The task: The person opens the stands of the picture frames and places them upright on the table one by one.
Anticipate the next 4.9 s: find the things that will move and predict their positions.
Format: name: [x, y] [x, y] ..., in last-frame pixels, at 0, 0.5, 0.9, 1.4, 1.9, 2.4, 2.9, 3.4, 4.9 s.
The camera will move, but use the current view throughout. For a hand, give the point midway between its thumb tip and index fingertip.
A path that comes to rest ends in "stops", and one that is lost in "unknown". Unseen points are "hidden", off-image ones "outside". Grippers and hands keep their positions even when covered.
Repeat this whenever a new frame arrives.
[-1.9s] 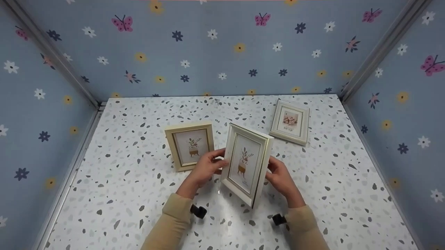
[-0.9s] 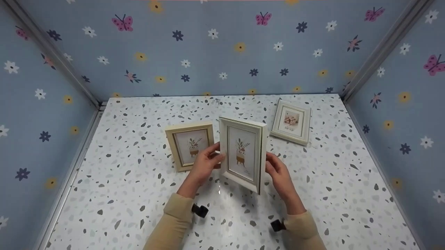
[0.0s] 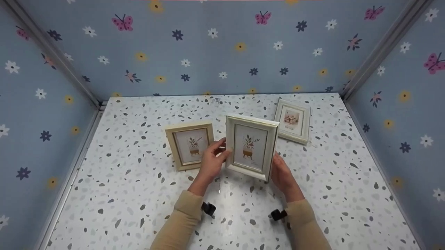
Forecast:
silver picture frame with plant print: [250, 147] [252, 146] [253, 144] [254, 139] [254, 139] [255, 143] stops
left hand: [224, 141] [227, 142] [228, 141] [229, 137] [229, 136] [230, 139] [229, 143] [229, 144] [261, 167]
right hand: [263, 146] [266, 143] [268, 145] [269, 141] [269, 141] [269, 144] [268, 146] [268, 147] [290, 151]

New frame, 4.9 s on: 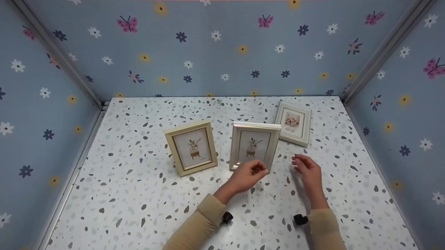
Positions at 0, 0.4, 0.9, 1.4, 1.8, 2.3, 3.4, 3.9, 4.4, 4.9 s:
white picture frame with pink flower print: [293, 123] [293, 123] [293, 123] [293, 123] [293, 123] [293, 122] [304, 133] [308, 131] [314, 134] [318, 136]
left hand: [262, 168] [287, 161] [292, 145] [281, 137] [277, 132] [276, 132] [281, 138] [283, 137] [288, 136] [291, 137]
right hand: [291, 153] [297, 153] [304, 148] [307, 145] [305, 141] [307, 139] [315, 148] [320, 149] [324, 154] [328, 148]

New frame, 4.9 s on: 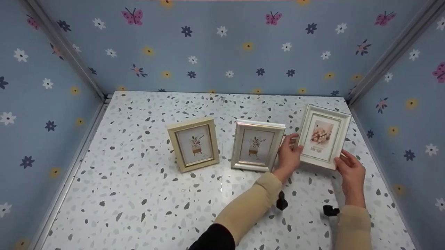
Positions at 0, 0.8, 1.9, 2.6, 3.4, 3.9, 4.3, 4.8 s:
white picture frame with pink flower print: [322, 137] [329, 144] [332, 150] [335, 154] [341, 167] [344, 173] [342, 171] [340, 164]
left hand: [295, 137] [304, 146] [306, 153] [299, 157] [296, 156] [296, 154] [295, 153] [294, 151]
right hand: [332, 150] [333, 150] [329, 152] [327, 155] [329, 157] [334, 158] [330, 161] [337, 160]

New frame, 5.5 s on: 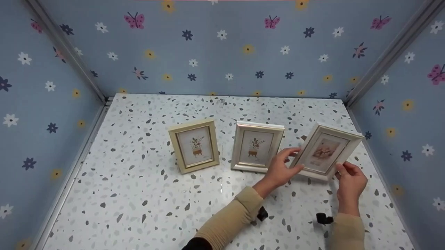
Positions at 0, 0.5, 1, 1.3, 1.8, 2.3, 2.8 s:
white picture frame with pink flower print: [325, 152] [322, 149] [318, 144] stops

